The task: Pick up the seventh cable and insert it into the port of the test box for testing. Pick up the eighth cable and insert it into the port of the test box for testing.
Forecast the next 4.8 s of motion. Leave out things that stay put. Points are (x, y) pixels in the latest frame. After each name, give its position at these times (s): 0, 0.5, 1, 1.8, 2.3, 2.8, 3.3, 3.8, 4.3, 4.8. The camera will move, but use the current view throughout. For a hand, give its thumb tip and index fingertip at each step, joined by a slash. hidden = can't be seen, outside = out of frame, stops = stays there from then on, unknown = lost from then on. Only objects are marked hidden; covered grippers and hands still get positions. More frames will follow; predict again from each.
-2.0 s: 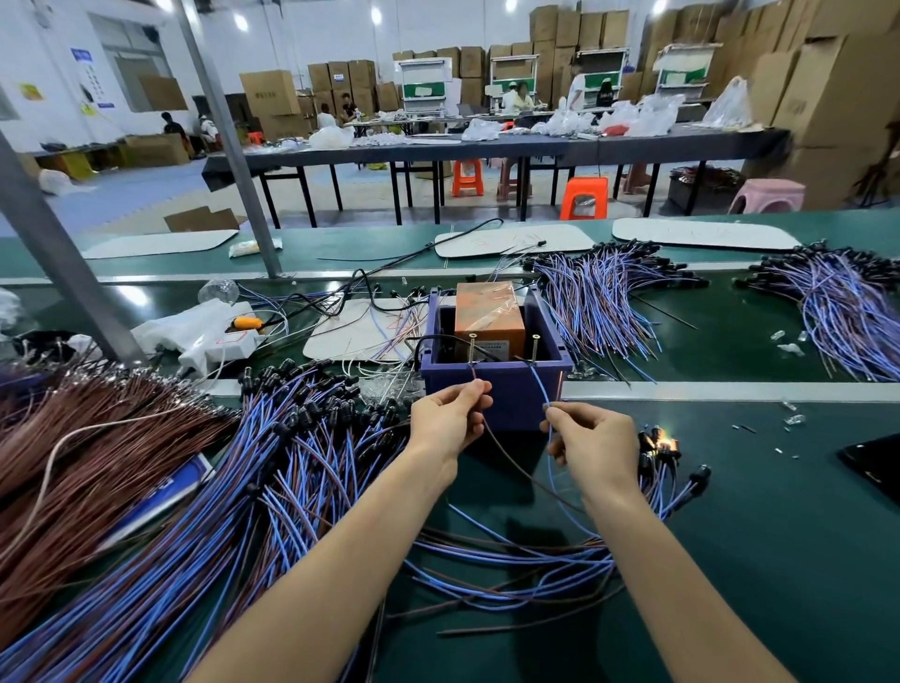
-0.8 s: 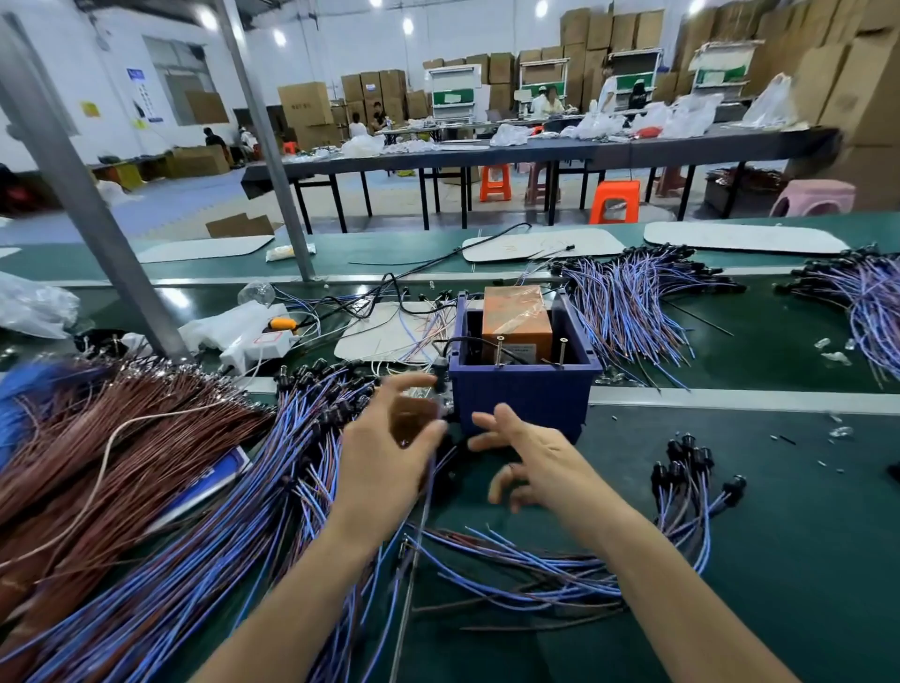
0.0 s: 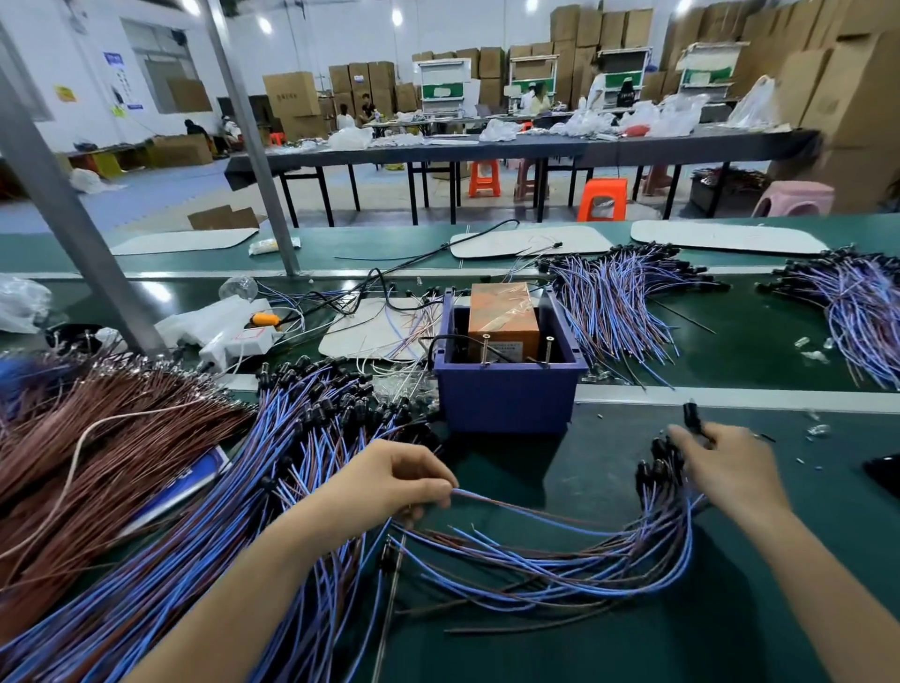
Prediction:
blue and brown cable with black socket: (598, 531) (552, 491) (582, 496) (545, 532) hidden hidden hidden hidden hidden hidden
blue and brown cable with black socket: hidden hidden hidden hidden hidden (482, 447) (571, 486) (555, 503) (558, 507) (564, 508)
left hand: (450, 486)/(454, 491) (505, 416)/(510, 409) (493, 383)/(503, 389) (379, 388)/(395, 383) (348, 430)/(335, 423) (493, 451)/(507, 396) (427, 479)/(432, 482) (466, 425)/(473, 424) (493, 383)/(498, 382) (491, 387)/(499, 389)
right hand: (670, 426)/(682, 454) (508, 429)/(502, 425) (548, 412)/(542, 420) (483, 498)/(479, 510) (459, 504)/(448, 513) (514, 417)/(492, 428) (671, 400)/(645, 404) (534, 421)/(538, 435) (530, 398)/(516, 403) (544, 402)/(532, 410)

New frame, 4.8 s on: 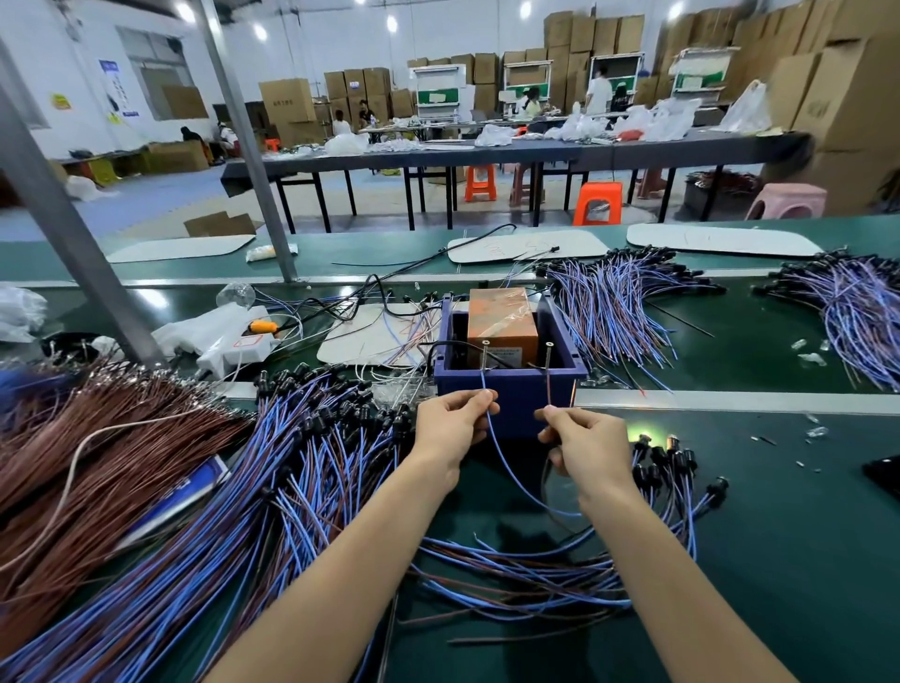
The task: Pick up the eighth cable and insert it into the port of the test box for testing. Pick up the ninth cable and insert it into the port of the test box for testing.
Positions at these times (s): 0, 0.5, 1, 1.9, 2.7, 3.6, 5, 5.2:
blue and brown cable with black socket: (565, 514) (541, 536) hidden hidden hidden hidden hidden hidden
blue and brown cable with black socket: hidden hidden hidden (490, 459) (554, 501) (564, 501) hidden hidden
left hand: (491, 393)/(499, 395) (457, 390)/(472, 395) (373, 442)/(354, 435) (467, 469)/(475, 475) (490, 413)/(499, 410) (497, 388)/(499, 388) (331, 482)/(316, 443) (316, 494)/(274, 466)
right hand: (544, 407)/(532, 415) (478, 455)/(474, 488) (443, 497)/(469, 521) (559, 417)/(545, 408) (584, 443)/(604, 452) (546, 426)/(529, 417) (486, 529)/(475, 508) (509, 525)/(498, 510)

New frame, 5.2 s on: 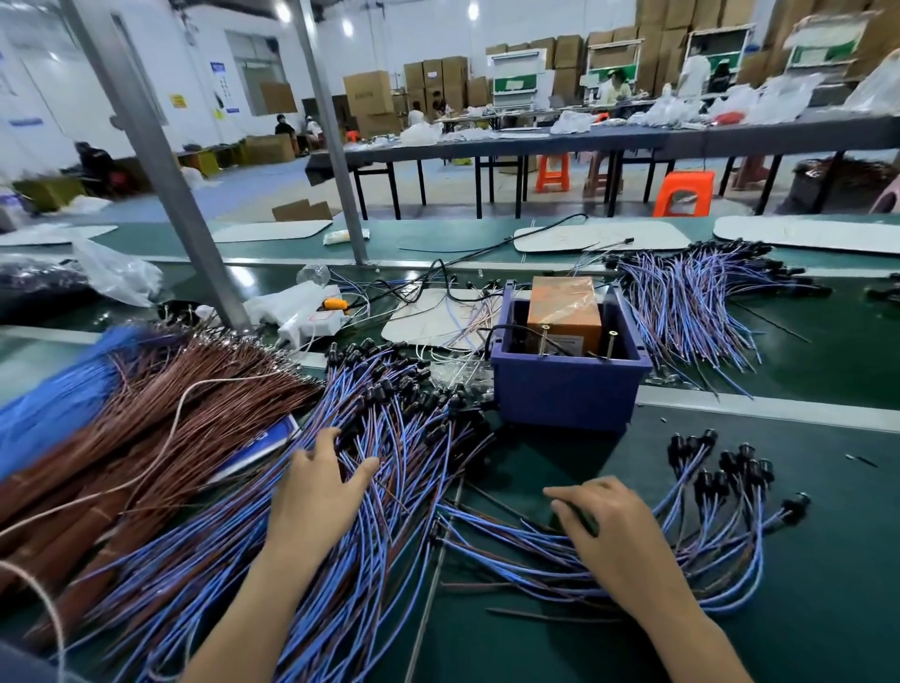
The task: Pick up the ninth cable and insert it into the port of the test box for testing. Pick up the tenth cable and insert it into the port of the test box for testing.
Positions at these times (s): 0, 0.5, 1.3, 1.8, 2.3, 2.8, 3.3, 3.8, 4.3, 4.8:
blue and brown cable with black socket: hidden hidden (518, 518) (604, 427) (590, 507) (568, 521) (586, 530) stops
left hand: (372, 457)/(337, 427) (373, 486)/(377, 428) (579, 428)/(595, 363) (488, 366)/(499, 369) (543, 378)/(556, 372) (570, 397)/(578, 397) (547, 383)/(547, 392) (540, 374)/(543, 387) stops
right hand: (554, 510)/(544, 495) (550, 507)/(538, 492) (593, 463)/(591, 405) (692, 443)/(717, 444) (634, 455)/(635, 471) (592, 444)/(575, 425) (620, 465)/(612, 426) (614, 474)/(597, 436) (607, 479)/(595, 438) (608, 480)/(595, 438)

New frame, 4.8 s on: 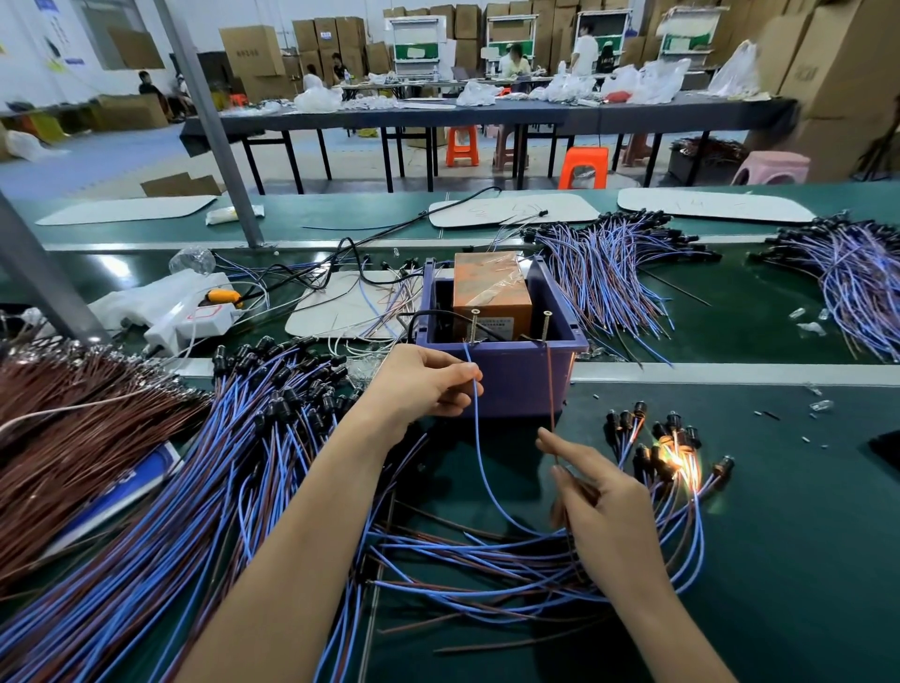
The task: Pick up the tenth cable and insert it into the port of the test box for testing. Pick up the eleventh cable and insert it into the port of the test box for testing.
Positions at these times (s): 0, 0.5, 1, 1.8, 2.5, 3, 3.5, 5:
blue and brown cable with black socket: (544, 534) (544, 536) (495, 548) hidden hidden hidden hidden hidden
blue and brown cable with black socket: hidden hidden hidden (310, 490) (558, 463) (607, 490) (569, 492) (551, 512)
left hand: (473, 365)/(480, 381) (478, 368)/(485, 383) (311, 331)/(312, 355) (324, 374)/(320, 354) (534, 448)/(548, 405) (521, 476)/(542, 476) (466, 354)/(480, 355) (489, 381)/(502, 385)
right hand: (554, 474)/(538, 430) (555, 473)/(538, 430) (491, 512)/(471, 488) (465, 548)/(460, 554) (652, 433)/(659, 415) (671, 453)/(695, 394) (633, 480)/(610, 456) (540, 468)/(541, 408)

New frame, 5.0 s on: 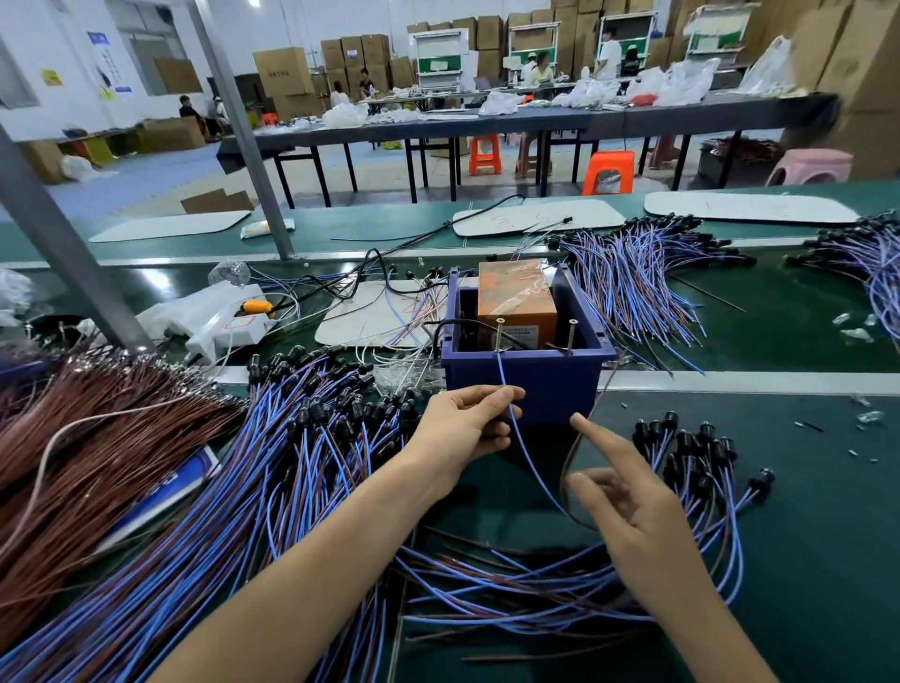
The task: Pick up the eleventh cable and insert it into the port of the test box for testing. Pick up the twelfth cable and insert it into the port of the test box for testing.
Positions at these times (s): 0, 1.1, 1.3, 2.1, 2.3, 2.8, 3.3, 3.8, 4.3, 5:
blue and brown cable with black socket: (579, 522) (592, 537) (593, 538) (596, 539) (595, 539) (595, 538) (597, 531) (601, 529) (604, 527) (535, 566)
left hand: (515, 389)/(527, 394) (516, 392)/(529, 398) (516, 392)/(529, 398) (516, 394)/(529, 398) (515, 393)/(528, 398) (513, 392)/(526, 396) (516, 392)/(528, 395) (515, 392)/(528, 397) (510, 390)/(525, 395) (399, 301)/(416, 318)
right hand: (568, 478)/(568, 417) (560, 482)/(546, 430) (560, 479)/(549, 427) (562, 471)/(553, 419) (560, 468)/(547, 417) (556, 469)/(539, 425) (575, 458)/(563, 419) (581, 453)/(568, 428) (594, 452)/(582, 424) (504, 553)/(520, 580)

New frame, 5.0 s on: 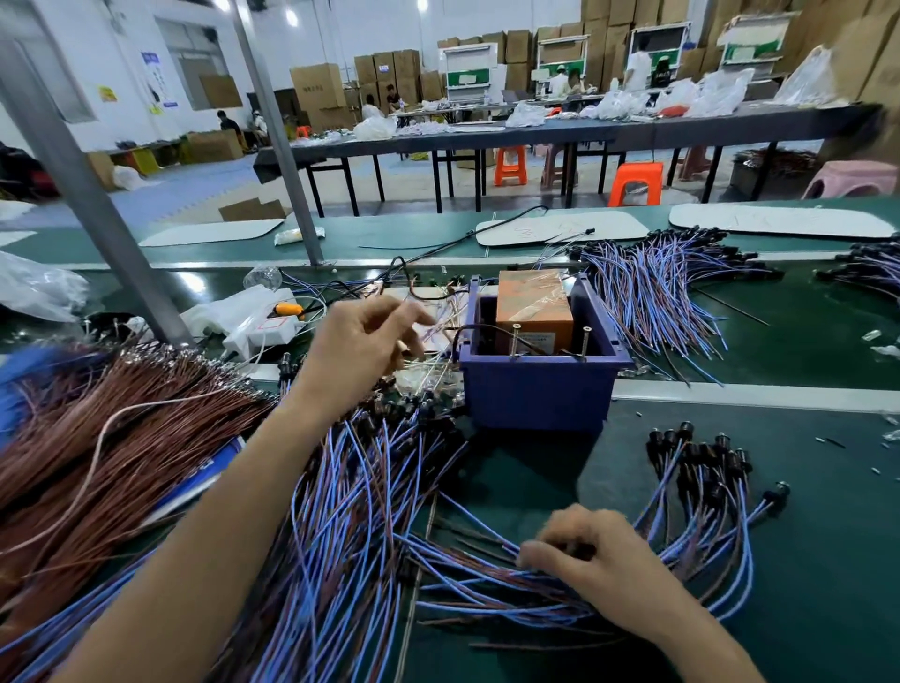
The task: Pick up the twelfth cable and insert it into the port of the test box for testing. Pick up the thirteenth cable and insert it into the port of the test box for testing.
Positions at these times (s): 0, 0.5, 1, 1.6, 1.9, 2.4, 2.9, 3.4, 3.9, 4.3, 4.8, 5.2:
blue and brown cable with black socket: hidden (403, 502) (539, 488) (610, 535) (622, 530) (590, 516) (596, 513) (599, 502) (592, 501) (591, 503) (578, 539) (553, 570)
blue and brown cable with black socket: hidden hidden hidden (462, 548) (462, 548) (462, 548) (462, 548) (462, 548) (462, 548) (462, 548) (462, 548) (446, 566)
left hand: (420, 304)/(435, 320) (417, 420)/(417, 391) (556, 493)/(573, 450) (495, 437)/(502, 435) (528, 434)/(544, 432) (562, 442)/(575, 430) (523, 396)/(540, 398) (515, 377)/(528, 378) (518, 380)/(531, 380) (515, 382)/(528, 383) (438, 420)/(444, 428) (475, 488)/(453, 460)
right hand: (512, 547)/(527, 573) (519, 513)/(506, 524) (625, 455)/(598, 424) (707, 469)/(711, 448) (654, 483)/(665, 468) (581, 478)/(561, 454) (589, 473)/(590, 423) (593, 472)/(597, 421) (589, 474)/(586, 426) (585, 474)/(584, 426) (555, 497)/(547, 515) (527, 541)/(530, 580)

